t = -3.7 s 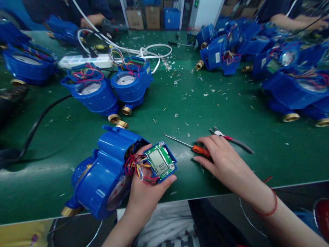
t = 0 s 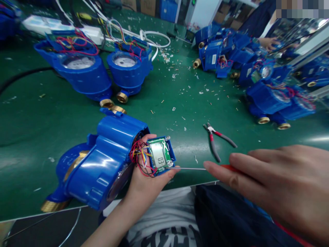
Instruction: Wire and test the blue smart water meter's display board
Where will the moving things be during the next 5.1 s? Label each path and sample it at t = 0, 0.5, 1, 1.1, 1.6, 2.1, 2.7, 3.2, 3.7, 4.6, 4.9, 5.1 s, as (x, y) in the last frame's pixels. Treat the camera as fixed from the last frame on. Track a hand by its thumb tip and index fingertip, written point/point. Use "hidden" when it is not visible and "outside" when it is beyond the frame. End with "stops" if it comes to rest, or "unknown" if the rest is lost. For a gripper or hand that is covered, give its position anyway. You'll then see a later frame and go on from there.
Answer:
orange-handled screwdriver: hidden hidden hidden (203, 167) (201, 166) (203, 161) (206, 158) (208, 160) (200, 161) (206, 158) stops

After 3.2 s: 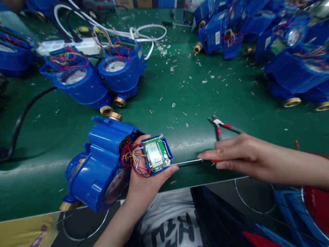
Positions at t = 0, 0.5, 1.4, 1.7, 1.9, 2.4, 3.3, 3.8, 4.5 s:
orange-handled screwdriver: (210, 160) (201, 161) (208, 158) (208, 157) (208, 157) (197, 136) (195, 159) (193, 182) (193, 182)
left hand: (174, 161)/(152, 138) (174, 161)/(153, 138) (176, 161)/(152, 137) (175, 161)/(151, 137) (176, 161)/(152, 136) (176, 162)/(150, 137) (167, 152)/(155, 138) (179, 163)/(155, 136) (175, 165)/(151, 138)
right hand: (215, 163)/(197, 162) (221, 162)/(199, 160) (220, 162)/(200, 156) (217, 163)/(200, 155) (214, 162)/(199, 156) (209, 147)/(197, 136) (160, 184)/(171, 179) (155, 163)/(159, 170) (191, 112)/(190, 106)

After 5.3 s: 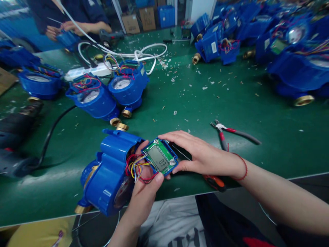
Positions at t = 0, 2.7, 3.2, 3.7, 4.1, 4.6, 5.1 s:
green LCD display board in blue holder: (160, 157) hidden (152, 136) (156, 159) (159, 173) (143, 208) (140, 205)
orange-handled screwdriver: (208, 178) (208, 178) (208, 178) (208, 178) (186, 160) (194, 154) hidden

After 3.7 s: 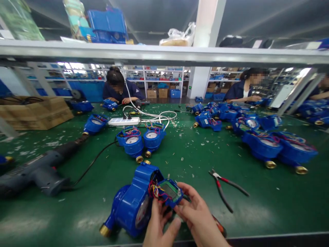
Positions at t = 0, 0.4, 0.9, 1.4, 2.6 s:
green LCD display board in blue holder: (170, 192) (170, 208) (161, 233) (159, 229) (152, 231)
orange-handled screwdriver: (218, 225) (192, 201) (198, 193) hidden (179, 203)
left hand: (171, 213)/(160, 192) (159, 216)/(153, 203) (171, 244)/(148, 216) (163, 242)/(146, 213) (165, 238)/(146, 214)
right hand: (175, 207)/(177, 187) (191, 225)/(185, 211) (197, 200)/(188, 191) unknown

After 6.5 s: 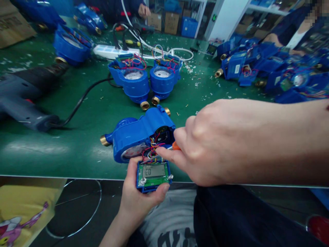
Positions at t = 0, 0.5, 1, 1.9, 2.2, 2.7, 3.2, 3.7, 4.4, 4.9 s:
orange-handled screwdriver: hidden (176, 144) (179, 142) (164, 146) (161, 145) (170, 136) (181, 145) (168, 147) (175, 131) (173, 139)

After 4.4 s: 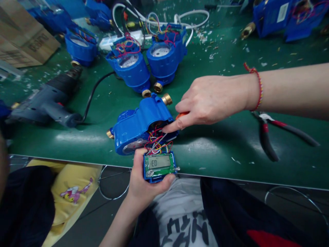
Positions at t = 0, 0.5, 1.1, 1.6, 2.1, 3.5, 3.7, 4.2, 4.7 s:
green LCD display board in blue holder: (159, 166) (158, 163) (159, 164) (159, 165) (160, 165) (149, 170) (148, 171) (145, 172) (139, 175)
orange-handled screwdriver: (176, 120) (173, 129) (169, 140) (166, 133) (176, 118) (163, 134) (162, 132) (171, 115) (175, 119)
left hand: (170, 171)/(151, 154) (171, 168)/(151, 152) (170, 168)/(153, 152) (171, 169)/(154, 152) (172, 171)/(152, 153) (164, 181)/(146, 153) (162, 183)/(145, 154) (157, 190)/(146, 156) (153, 189)/(142, 156)

